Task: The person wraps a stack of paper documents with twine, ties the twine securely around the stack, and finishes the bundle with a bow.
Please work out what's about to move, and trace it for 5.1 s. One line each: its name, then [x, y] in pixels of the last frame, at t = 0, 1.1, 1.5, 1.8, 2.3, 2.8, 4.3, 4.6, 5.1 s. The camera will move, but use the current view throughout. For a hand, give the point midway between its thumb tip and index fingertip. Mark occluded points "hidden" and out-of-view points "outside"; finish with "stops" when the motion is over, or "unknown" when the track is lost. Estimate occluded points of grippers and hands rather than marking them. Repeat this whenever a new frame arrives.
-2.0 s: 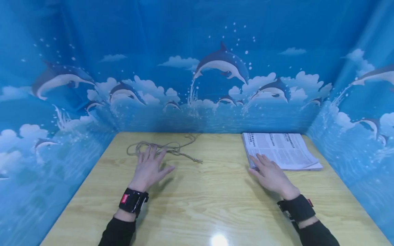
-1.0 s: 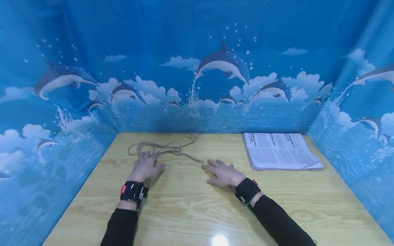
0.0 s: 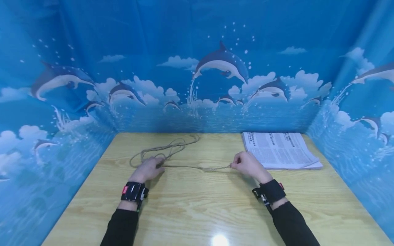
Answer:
tan twine: [169, 156] [185, 164] [196, 167] [195, 169] [198, 164] [202, 169] [198, 162] stops
left hand: [163, 163] [180, 178] [190, 182] [184, 178] [163, 173] [163, 164] [171, 162] [180, 159] [186, 151]
right hand: [232, 167] [206, 181] [203, 186] [219, 184] [270, 173] [272, 163] [212, 164] [209, 166] [201, 165]

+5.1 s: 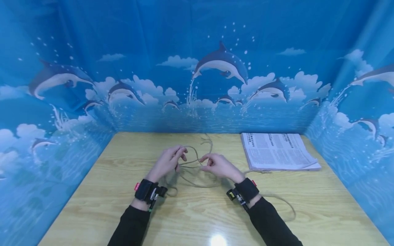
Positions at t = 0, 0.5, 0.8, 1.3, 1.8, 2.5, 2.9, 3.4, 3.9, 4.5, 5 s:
tan twine: [196, 165] [198, 164] [200, 164] [203, 157] [207, 153] [198, 149] [199, 146] [197, 170] [197, 169] [190, 169] [192, 169]
left hand: [185, 151] [192, 156] [199, 164] [183, 154] [158, 146] [123, 147] [116, 149] [130, 152] [178, 152] [231, 167] [230, 167]
right hand: [200, 165] [202, 159] [203, 155] [229, 137] [264, 132] [280, 134] [304, 134] [269, 131] [259, 130] [240, 136] [229, 138]

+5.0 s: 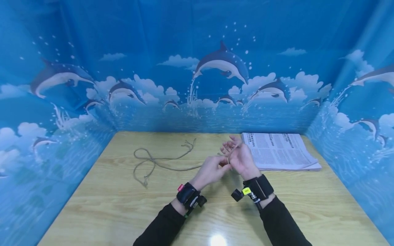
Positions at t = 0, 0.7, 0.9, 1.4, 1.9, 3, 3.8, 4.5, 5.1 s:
tan twine: [192, 168] [215, 157] [206, 176] [200, 151] [204, 141] [214, 166] [220, 176] [217, 174] [213, 180]
left hand: [230, 166] [218, 153] [210, 144] [183, 135] [162, 133] [213, 163] [175, 174] [164, 171] [141, 170]
right hand: [230, 138] [224, 144] [245, 134] [277, 131] [308, 139] [236, 155] unknown

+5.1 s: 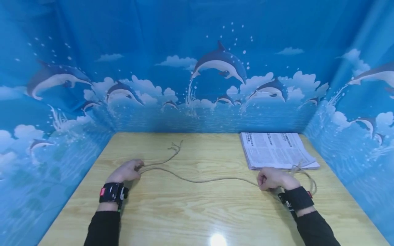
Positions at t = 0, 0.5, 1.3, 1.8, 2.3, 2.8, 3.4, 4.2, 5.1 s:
tan twine: [212, 180] [213, 181] [212, 184] [213, 186] stops
stack of printed papers: [277, 150] [277, 150] [277, 150] [277, 150] [277, 150] [275, 151] [275, 151] [247, 151] [220, 152]
left hand: [140, 170] [118, 175] [113, 174] [134, 167] [162, 165] [179, 169] [185, 170] [187, 169] [191, 157]
right hand: [261, 188] [285, 189] [298, 182] [306, 177] [301, 161] [292, 160] [292, 161] [263, 163] [242, 163]

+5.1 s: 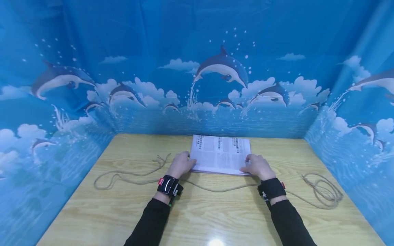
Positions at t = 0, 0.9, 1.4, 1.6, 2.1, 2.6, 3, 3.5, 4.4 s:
tan twine: [215, 191] [216, 178] [217, 182] stops
stack of printed papers: [221, 154] [219, 154] [219, 154] [218, 154] [216, 154] [215, 153] [214, 153] [211, 154] [209, 145]
left hand: [191, 160] [181, 176] [190, 160] [190, 163] [190, 161] [192, 155] [189, 155] [187, 156] [180, 143]
right hand: [243, 167] [253, 169] [246, 163] [244, 163] [242, 164] [241, 163] [240, 160] [238, 163] [233, 153]

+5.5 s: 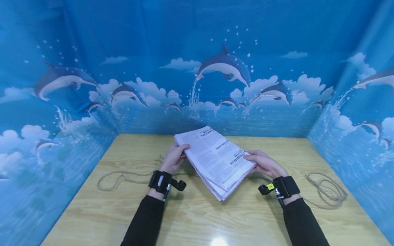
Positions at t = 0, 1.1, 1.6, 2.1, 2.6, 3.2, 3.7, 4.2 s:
tan twine: [191, 174] [191, 174] [191, 174] [191, 174] [189, 169] [190, 163] [190, 162] [188, 167]
stack of printed papers: [215, 159] [219, 169] [218, 173] [217, 172] [217, 172] [217, 169] stops
left hand: [188, 143] [200, 158] [197, 166] [195, 166] [188, 170] [188, 166] [187, 164] [176, 164]
right hand: [241, 155] [235, 161] [235, 167] [237, 165] [239, 171] [239, 166] [239, 166] [251, 166]

